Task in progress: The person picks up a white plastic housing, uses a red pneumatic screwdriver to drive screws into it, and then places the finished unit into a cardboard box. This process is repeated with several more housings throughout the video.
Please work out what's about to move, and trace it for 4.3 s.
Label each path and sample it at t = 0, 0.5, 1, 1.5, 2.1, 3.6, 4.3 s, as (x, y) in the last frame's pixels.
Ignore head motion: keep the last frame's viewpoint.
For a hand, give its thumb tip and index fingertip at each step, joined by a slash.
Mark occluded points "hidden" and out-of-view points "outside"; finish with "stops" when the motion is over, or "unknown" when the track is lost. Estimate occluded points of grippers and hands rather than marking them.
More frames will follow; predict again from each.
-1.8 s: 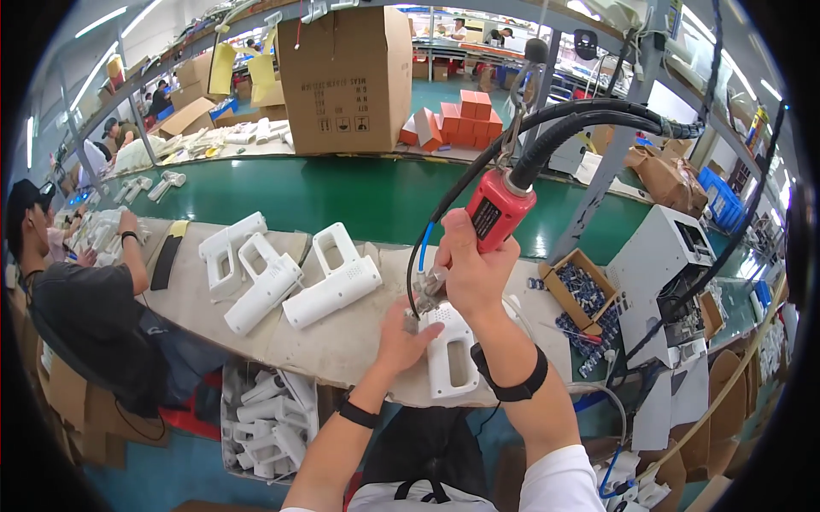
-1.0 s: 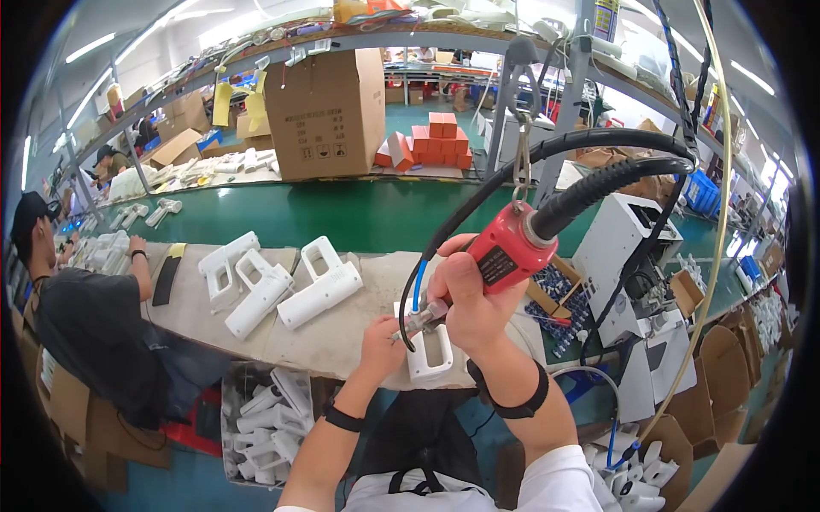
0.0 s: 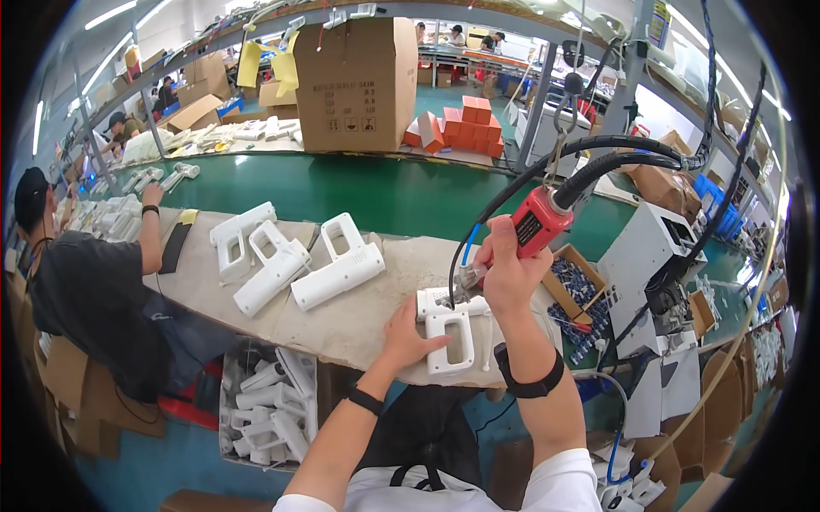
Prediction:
red pneumatic screwdriver: (520, 237) (471, 213) (446, 218) (486, 216) (495, 229) (456, 218) (475, 227)
left hand: (447, 340)/(414, 294) (448, 345)/(418, 296) (452, 346)/(419, 298) (443, 311)/(432, 293) (431, 308)/(431, 308) (446, 333)/(417, 302) (448, 335)/(422, 298)
right hand: (502, 215)/(493, 225) (452, 199)/(450, 209) (423, 209)/(431, 220) (462, 200)/(456, 211) (469, 212)/(465, 217) (432, 205)/(437, 218) (449, 215)/(449, 232)

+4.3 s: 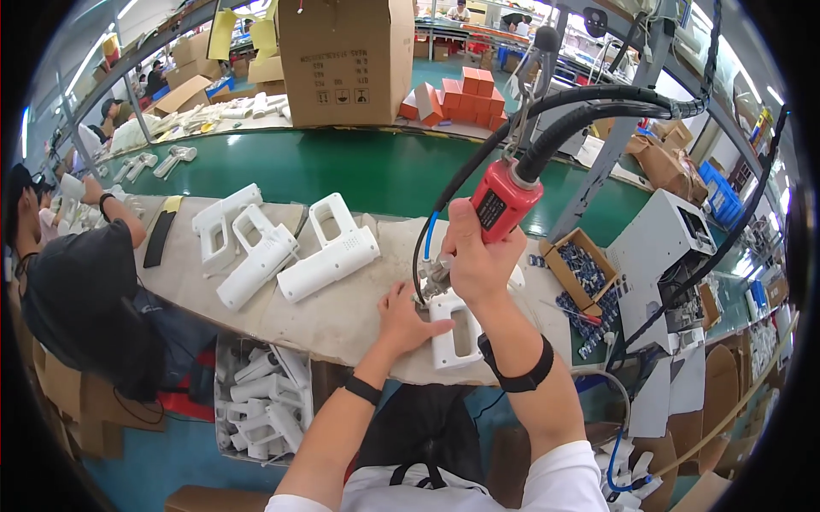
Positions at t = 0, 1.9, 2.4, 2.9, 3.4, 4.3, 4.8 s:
red pneumatic screwdriver: (488, 215) (552, 248) (647, 269) (648, 292) (569, 268) (501, 260) (482, 263)
white plastic housing: (457, 317) (447, 278) (450, 269) (444, 258) (443, 277) (430, 280) (429, 278)
left hand: (449, 327)/(421, 285) (448, 311)/(416, 266) (440, 318)/(405, 271) (431, 319)/(390, 273) (436, 308)/(410, 267) (430, 309)/(421, 269) (436, 312)/(417, 274)
right hand: (456, 200)/(455, 220) (532, 231)/(526, 239) (643, 244)/(613, 245) (641, 274)/(607, 271) (545, 254)/(536, 253) (467, 247)/(460, 258) (455, 251)/(456, 259)

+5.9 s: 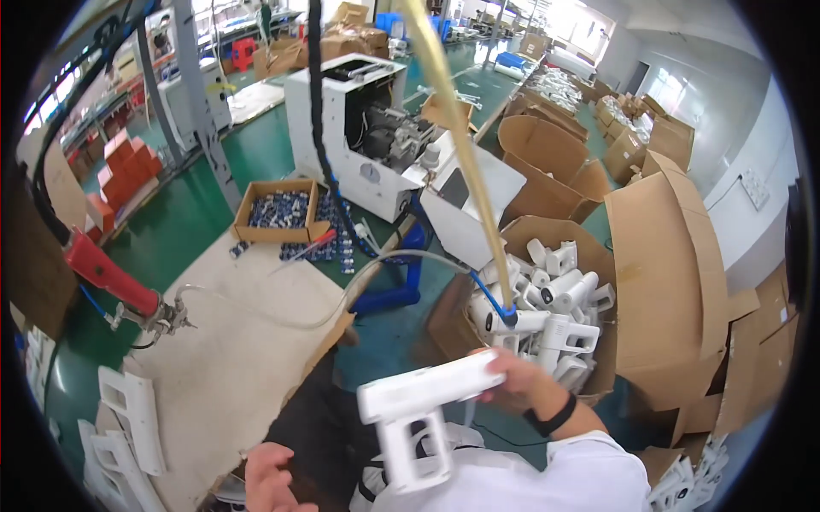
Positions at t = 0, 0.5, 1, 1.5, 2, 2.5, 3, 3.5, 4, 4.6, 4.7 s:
red pneumatic screwdriver: (118, 284) (118, 284) (118, 284) (118, 284) (188, 248) (181, 249) (167, 271) (160, 266) (165, 285) (116, 280) (125, 296)
white plastic housing: (420, 407) (563, 300) hidden hidden hidden hidden hidden hidden hidden hidden hidden
white plastic housing: (136, 416) (136, 416) (136, 416) (136, 414) (195, 380) (214, 397) (214, 396) (214, 397) (218, 399) (236, 379) (237, 378)
left hand: (320, 501)/(288, 463) outside outside (156, 457)/(126, 447) (246, 415)/(201, 367) (260, 374)/(230, 361) (259, 370)/(226, 357) (249, 358)/(215, 335) (222, 399)/(183, 372) (245, 391)/(208, 378) (247, 390)/(210, 380)
right hand: (492, 370)/(463, 369) (583, 309)/(560, 316) (480, 415)/(465, 415) (173, 362)/(155, 273) (168, 270)/(175, 255) (154, 267)/(163, 269) (145, 284)/(154, 286) (132, 284)/(146, 288) (145, 299)/(158, 304) (97, 297)/(114, 305) (106, 307)/(121, 314)

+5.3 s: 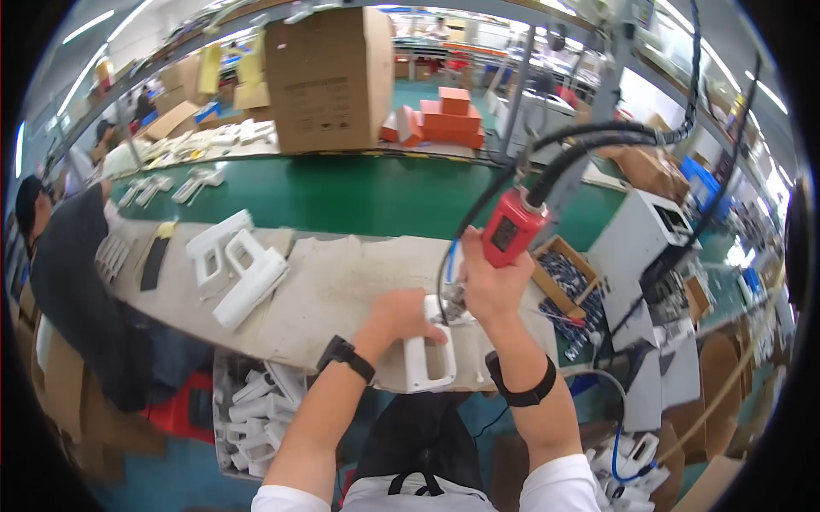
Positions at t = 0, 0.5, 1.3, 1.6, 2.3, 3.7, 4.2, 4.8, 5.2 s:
red pneumatic screwdriver: (500, 241) (501, 230) (504, 212) (484, 219) (482, 227) (449, 259) (546, 260) (504, 264) (489, 254)
white plastic housing: (430, 335) (479, 294) (474, 322) (463, 337) (453, 334) (452, 332) (439, 288) (432, 294) (435, 295)
left hand: (442, 340)/(428, 310) (446, 336)/(425, 302) (439, 338)/(410, 303) (441, 342)/(412, 305) (437, 335)/(405, 302) (448, 350)/(420, 304) (436, 313)/(408, 276) stops

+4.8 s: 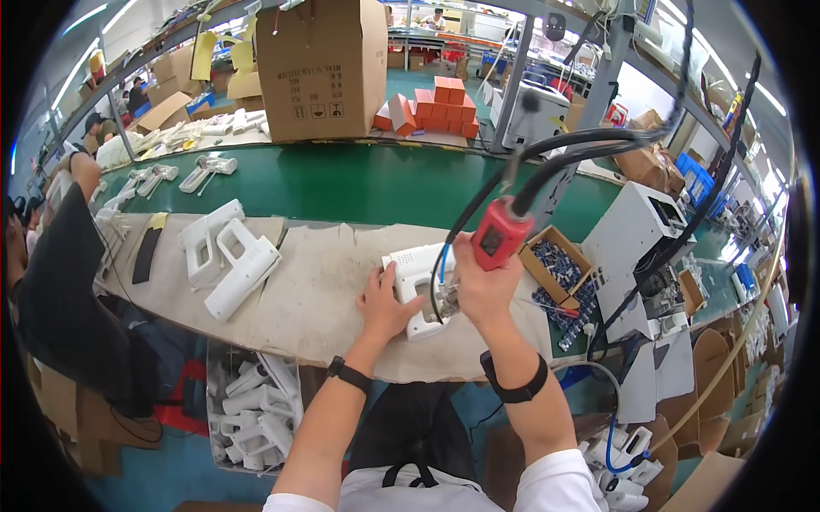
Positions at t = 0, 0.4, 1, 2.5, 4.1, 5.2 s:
red pneumatic screwdriver: (488, 246) (474, 235) (533, 204) (408, 218) (477, 223) (463, 241)
white plastic housing: (418, 279) (420, 280) (414, 279) (594, 486) hidden hidden
white plastic housing: (243, 271) (243, 271) (243, 271) (374, 309) (371, 318) (372, 326)
left hand: (421, 300)/(391, 264) (419, 299)/(396, 263) (390, 307)/(361, 269) (359, 370)/(360, 320) (431, 329)/(409, 312) (413, 334)/(398, 297)
right hand: (460, 232)/(465, 242) (423, 232)/(428, 242) (495, 205)/(503, 197) (597, 502)/(588, 496) (448, 211)/(461, 211) (435, 238)/(447, 237)

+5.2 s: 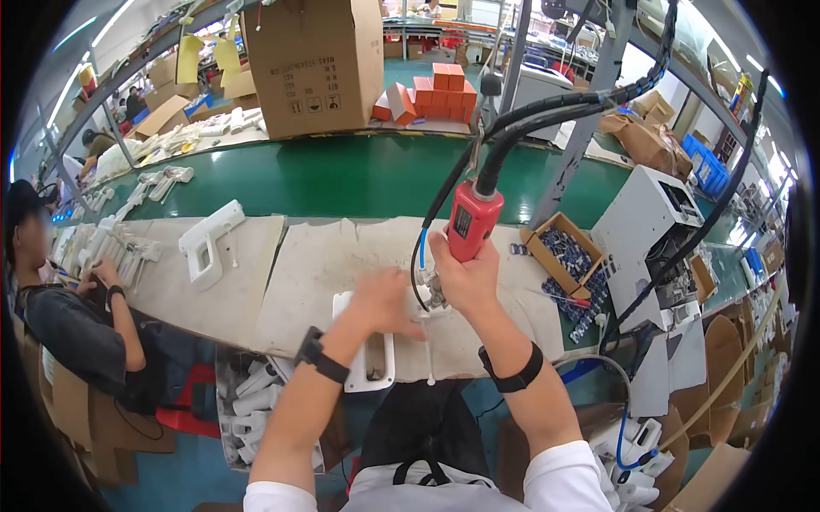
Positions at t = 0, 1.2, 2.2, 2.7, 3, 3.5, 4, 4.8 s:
red pneumatic screwdriver: (465, 233) (453, 208) (502, 192) (524, 195) (521, 194) (453, 196) (420, 211) (421, 226)
white plastic housing: (374, 326) (423, 320) (425, 310) (430, 311) (427, 311) (438, 318) stops
left hand: (418, 332)/(400, 294) (440, 329)/(413, 295) (413, 330)/(385, 282) (415, 326)/(384, 282) (413, 324)/(383, 282) (430, 331)/(396, 289) (430, 332)/(399, 298) (432, 332)/(399, 287)
right hand: (434, 233)/(446, 231) (417, 201)/(432, 200) (468, 194)/(473, 184) (485, 173)/(483, 188) (481, 172)/(481, 185) (408, 180)/(412, 192) (380, 201)/(386, 212) (378, 221)/(384, 230)

